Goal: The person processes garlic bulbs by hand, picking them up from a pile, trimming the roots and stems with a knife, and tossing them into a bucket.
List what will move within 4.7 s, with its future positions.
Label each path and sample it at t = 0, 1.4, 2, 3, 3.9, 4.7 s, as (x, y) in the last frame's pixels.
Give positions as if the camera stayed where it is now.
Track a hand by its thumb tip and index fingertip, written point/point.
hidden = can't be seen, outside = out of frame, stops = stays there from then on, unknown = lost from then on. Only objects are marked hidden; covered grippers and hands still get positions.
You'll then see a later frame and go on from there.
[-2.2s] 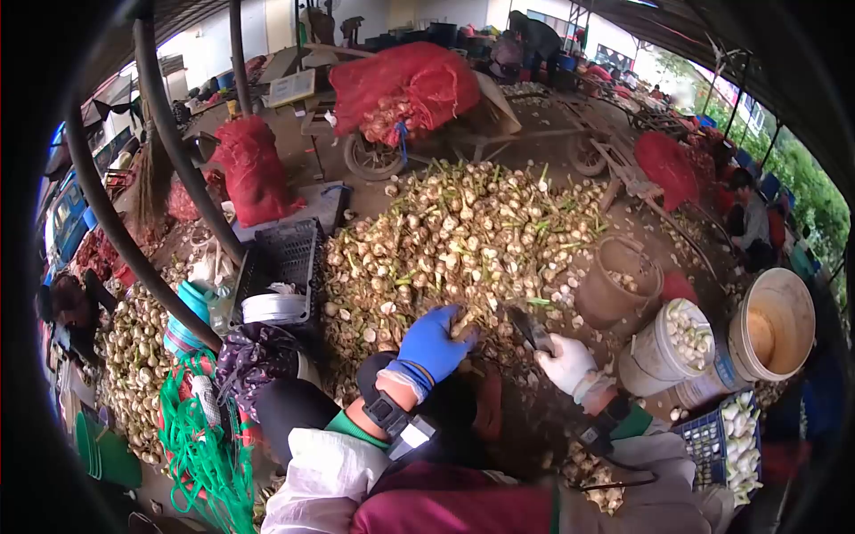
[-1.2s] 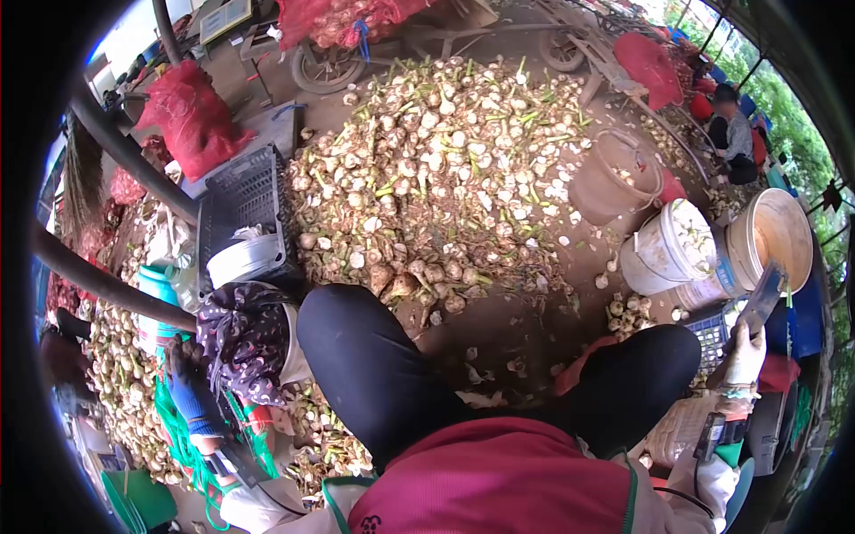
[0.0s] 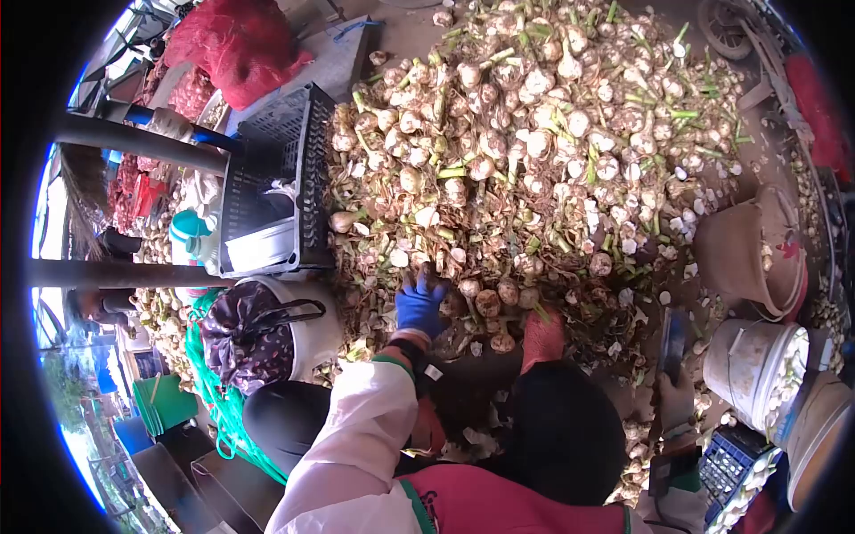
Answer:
broad-bladed knife: (673, 342) (562, 242) (579, 204) (586, 199) (592, 208) (647, 218)
garlic bulb: hidden hidden hidden (515, 216) (534, 236) hidden
left hand: (447, 318)/(442, 281) (545, 257)/(530, 218) (547, 237)/(536, 225) (524, 220)/(509, 221) (555, 256)/(544, 230) (545, 256)/(558, 231)
right hand: (662, 374)/(660, 369) (593, 240)/(595, 230) (589, 233)/(593, 226) (594, 234)/(598, 237) (605, 230)/(611, 228) (641, 246)/(643, 246)

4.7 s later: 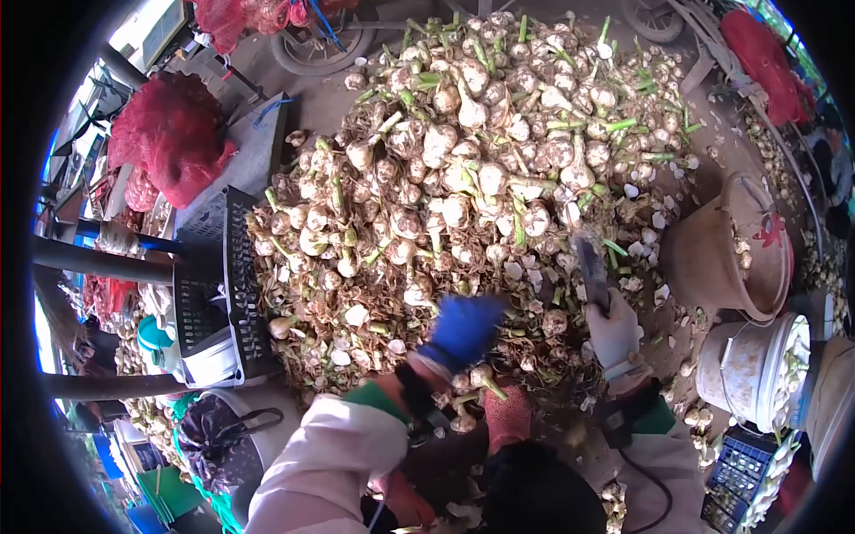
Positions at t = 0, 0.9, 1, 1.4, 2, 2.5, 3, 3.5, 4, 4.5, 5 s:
broad-bladed knife: (590, 270) (513, 296) (439, 359) (538, 288) (511, 284) (596, 294) (539, 309) (507, 312) (557, 299) (474, 329) (546, 282)
garlic bulb with green stem: hidden hidden hidden hidden (510, 323) (537, 221) stops
garlic bulb: hidden hidden hidden hidden hidden (510, 356) (467, 360) (440, 356) hidden hidden hidden
left hand: (481, 336)/(492, 306) (490, 354)/(476, 328) (477, 356)/(477, 337) (494, 351)/(478, 321) (481, 361)/(477, 337) (496, 362)/(482, 330) (445, 343)/(468, 339) (464, 365)/(444, 329) (497, 358)/(492, 331) (498, 348)/(493, 334) (504, 353)/(487, 323)
right hand: (587, 305)/(591, 302) (532, 323)/(539, 318) (497, 359)/(501, 342) (545, 312)/(551, 307) (525, 315)/(523, 303) (581, 328)/(580, 318) (548, 343)/(549, 339) (525, 334)/(527, 326) (558, 334)/(557, 331) (517, 344)/(524, 336) (546, 315)/(551, 313)

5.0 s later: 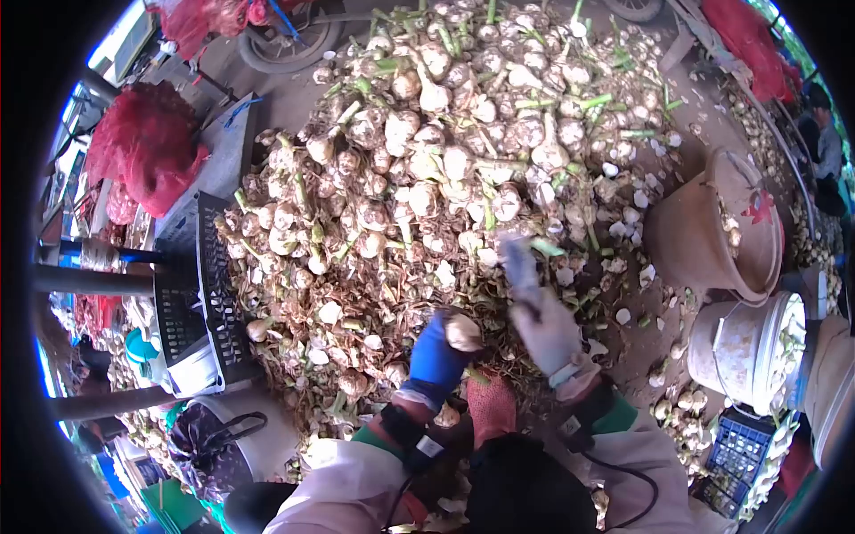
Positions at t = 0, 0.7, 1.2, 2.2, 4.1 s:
broad-bladed knife: (520, 268) (501, 331) (505, 289) (397, 370) (383, 361)
garlic bulb: (462, 332) (506, 207) hidden hidden hidden
left hand: (479, 345)/(460, 314) (457, 346)/(440, 323) (464, 346)/(464, 334) (435, 339)/(440, 326) (406, 315)/(421, 291)
right hand: (521, 303)/(527, 301) (523, 350)/(531, 342) (521, 320)/(527, 314) (457, 367)/(459, 353) (443, 358)/(438, 341)

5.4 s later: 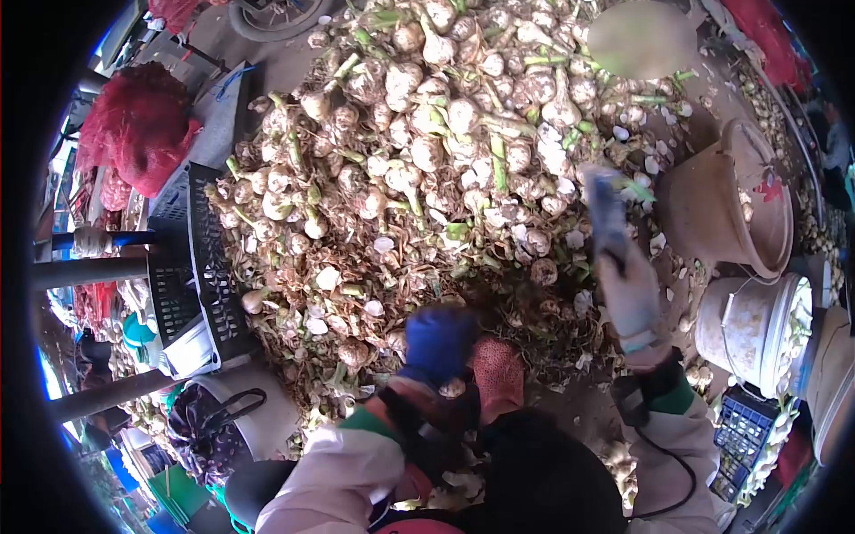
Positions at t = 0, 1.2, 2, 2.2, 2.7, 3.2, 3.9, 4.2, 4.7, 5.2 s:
broad-bladed knife: (605, 214) (472, 270) (518, 255) (463, 280) (415, 311) (509, 195) (505, 263) (441, 257) (467, 250) (494, 221)
garlic bulb: hidden hidden (439, 331) (438, 301) (424, 283) (410, 282) hidden hidden hidden hidden
garlic bulb: hidden hidden hidden hidden hidden hidden hidden (401, 331) (480, 309) (438, 289)
left hand: (479, 342)/(473, 318) (458, 310)/(446, 274) (446, 347)/(438, 306) (456, 320)/(428, 279) (446, 309)/(436, 287) (427, 305)/(423, 275) (448, 372)/(443, 344) (418, 333)/(410, 318) (461, 310)/(455, 290) (468, 308)/(457, 282)
right hand: (604, 257)/(601, 248) (488, 299)/(482, 295) (523, 292)/(524, 283) (481, 301)/(486, 284) (473, 291)/(472, 282) (503, 257)/(494, 252) (517, 297)/(524, 298) (469, 297)/(474, 295) (480, 278)/(463, 285) (518, 249)/(526, 248)

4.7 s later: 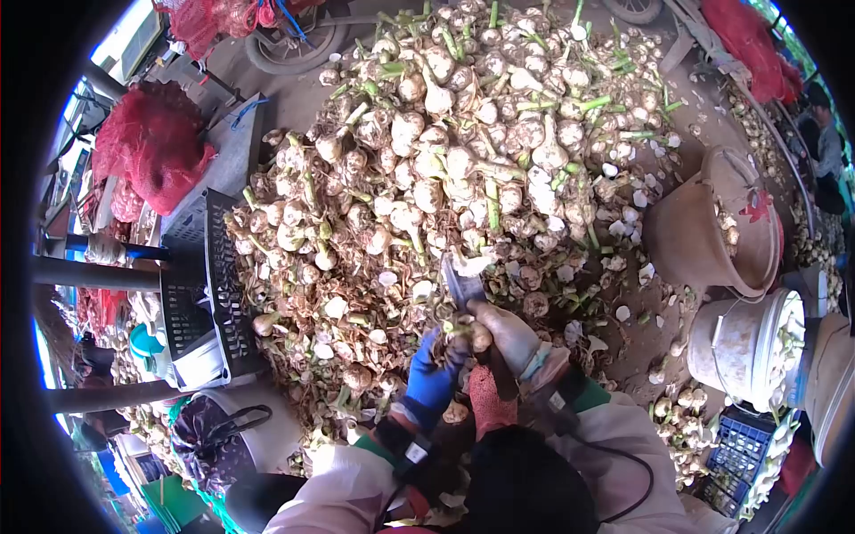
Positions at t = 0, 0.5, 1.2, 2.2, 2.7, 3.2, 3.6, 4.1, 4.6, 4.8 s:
broad-bladed knife: (462, 284) (485, 258) (519, 254) (512, 280) (478, 269) (489, 246) (502, 223) (605, 250) (458, 290) (404, 318)
garlic bulb: (473, 336) (436, 319) hidden hidden hidden hidden hidden hidden hidden hidden
garlic bulb: (454, 413) (454, 413) (454, 413) (454, 413) (454, 413) (454, 413) (454, 413) (447, 377) (439, 331) (408, 305)
left hand: (456, 337)/(451, 319) (462, 336)/(453, 313) (483, 387)/(467, 356) (389, 392)/(386, 364) (452, 321)/(436, 296) (446, 327)/(416, 295) (438, 335)/(420, 299) (494, 406)/(498, 376) (468, 349)/(445, 316) (430, 322)/(421, 303)
right hand: (474, 309)/(459, 316) (507, 283)/(514, 282) (528, 291)/(536, 289) (519, 313)/(520, 309) (493, 287)/(504, 285) (501, 283)/(506, 280) (487, 280)/(486, 272) (594, 285)/(591, 283) (475, 312)/(483, 305) (454, 333)/(458, 326)

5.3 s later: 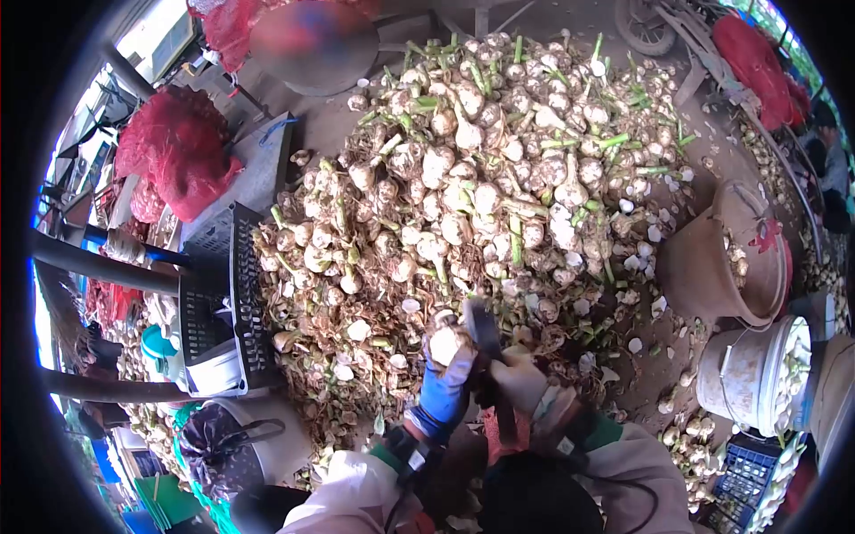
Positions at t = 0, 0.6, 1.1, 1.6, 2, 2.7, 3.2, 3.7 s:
broad-bladed knife: (482, 330) (603, 289) (478, 337) (541, 325) (467, 330) (473, 303) (425, 384) (613, 297)
garlic bulb: hidden hidden (468, 375) (462, 362) (458, 350) (475, 359) (458, 352) hidden
left hand: (456, 354)/(466, 337) (474, 456)/(480, 423) (427, 386)/(424, 370) (481, 363)/(478, 334) (480, 361)/(477, 348) (489, 370)/(476, 339) (474, 370)/(473, 354) (486, 338)/(492, 314)
right hand: (483, 362)/(477, 364) (594, 328)/(593, 318) (486, 366)/(487, 360) (542, 358)/(540, 357) (495, 343)/(495, 332) (483, 341)/(486, 331) (483, 368)/(480, 355) (607, 335)/(608, 330)

